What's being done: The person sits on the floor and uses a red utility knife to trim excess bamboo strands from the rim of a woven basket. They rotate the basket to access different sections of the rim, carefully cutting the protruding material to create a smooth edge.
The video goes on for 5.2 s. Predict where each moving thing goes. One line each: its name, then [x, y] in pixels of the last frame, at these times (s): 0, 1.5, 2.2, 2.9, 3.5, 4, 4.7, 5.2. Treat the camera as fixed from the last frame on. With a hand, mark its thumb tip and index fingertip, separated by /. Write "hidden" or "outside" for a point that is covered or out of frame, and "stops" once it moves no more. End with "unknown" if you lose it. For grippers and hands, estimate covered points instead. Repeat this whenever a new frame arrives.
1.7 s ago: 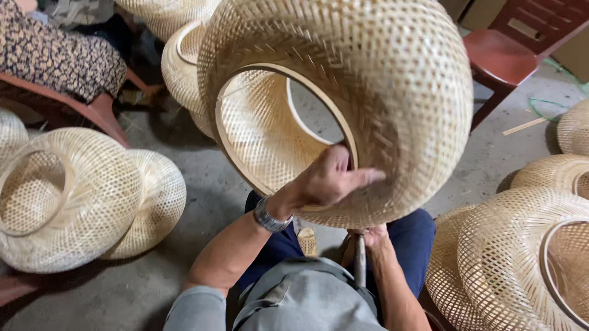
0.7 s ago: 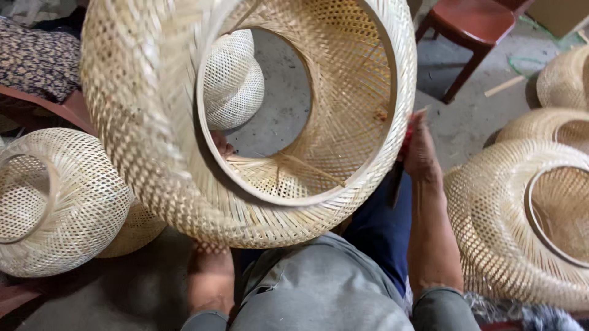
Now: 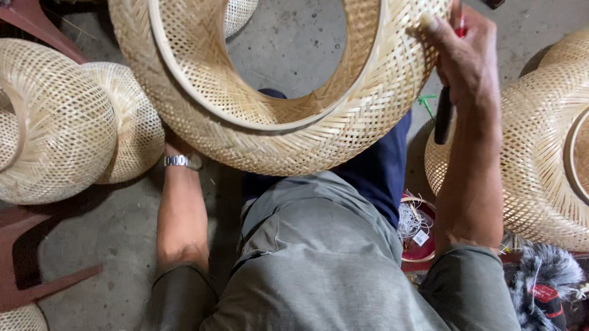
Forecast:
large woven bamboo basket: [276, 51] [348, 38] [336, 28] [337, 41] outside outside outside outside
red utility knife: [451, 74] [461, 102] [459, 114] [413, 169] [464, 127] hidden hidden [498, 176]
left hand: [170, 85]/[187, 74] [175, 42]/[200, 37] [195, 39]/[217, 36] [234, 41]/[250, 43] [296, 16]/[306, 20] [370, 73]/[371, 66] [290, 108]/[286, 94] [305, 121]/[295, 101]
right hand: [421, 12]/[423, 20] [472, 43]/[467, 64] [456, 82]/[458, 69] [370, 162]/[399, 110] [406, 120]/[429, 93] outside outside [512, 112]/[498, 117]

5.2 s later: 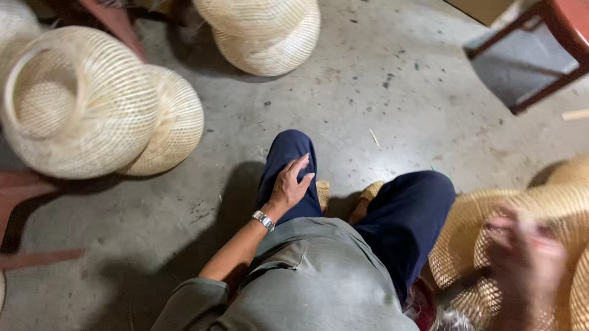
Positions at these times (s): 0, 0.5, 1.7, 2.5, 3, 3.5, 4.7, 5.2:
woven bamboo basket: [253, 13] [253, 13] outside [288, 33] [319, 95] [315, 124] [204, 31] [212, 34]
red utility knife: [488, 267] [384, 214] [386, 177] [364, 134] [389, 141] [387, 140] [353, 157] [352, 162]
left hand: [311, 175]/[305, 155] [242, 118]/[225, 94] outside [244, 5]/[249, 21] [260, 124]/[269, 122] [243, 130]/[268, 126] [218, 79]/[230, 91] [233, 77]/[241, 69]
right hand: [503, 209]/[491, 209] [381, 186]/[373, 182] [366, 169]/[367, 168] [373, 97]/[353, 99] [390, 103]/[381, 118] [353, 106]/[351, 115] [336, 137]/[357, 100] [333, 139]/[352, 105]

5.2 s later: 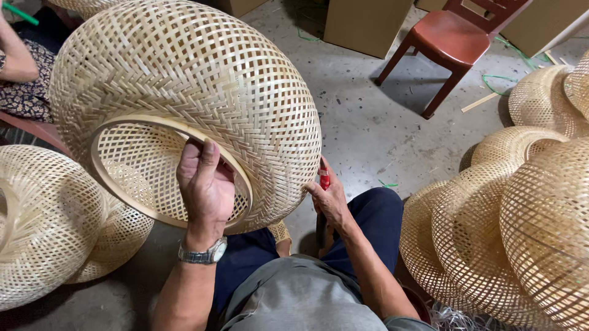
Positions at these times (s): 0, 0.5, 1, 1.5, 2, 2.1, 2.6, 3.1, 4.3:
woven bamboo basket: [187, 115] [187, 118] [192, 122] [202, 133] [203, 138] [204, 137] [187, 152] [177, 155] [181, 157]
red utility knife: [323, 195] [323, 190] [322, 190] [321, 187] [320, 184] [321, 183] [315, 187] [317, 186] [340, 161]
left hand: [208, 144]/[214, 137] [203, 141]/[211, 140] [192, 123]/[197, 117] [193, 112]/[201, 109] [194, 115]/[202, 108] [192, 115]/[202, 105] [188, 118]/[196, 109] [214, 134]/[195, 114] [201, 152]/[208, 139]
right hand: [302, 178]/[312, 147] [301, 176]/[311, 147] [301, 168]/[311, 141] [300, 163]/[302, 155] [300, 161]/[301, 155] [300, 161]/[302, 156] [298, 164]/[295, 166] [287, 184]/[291, 165] [310, 159]/[327, 127]

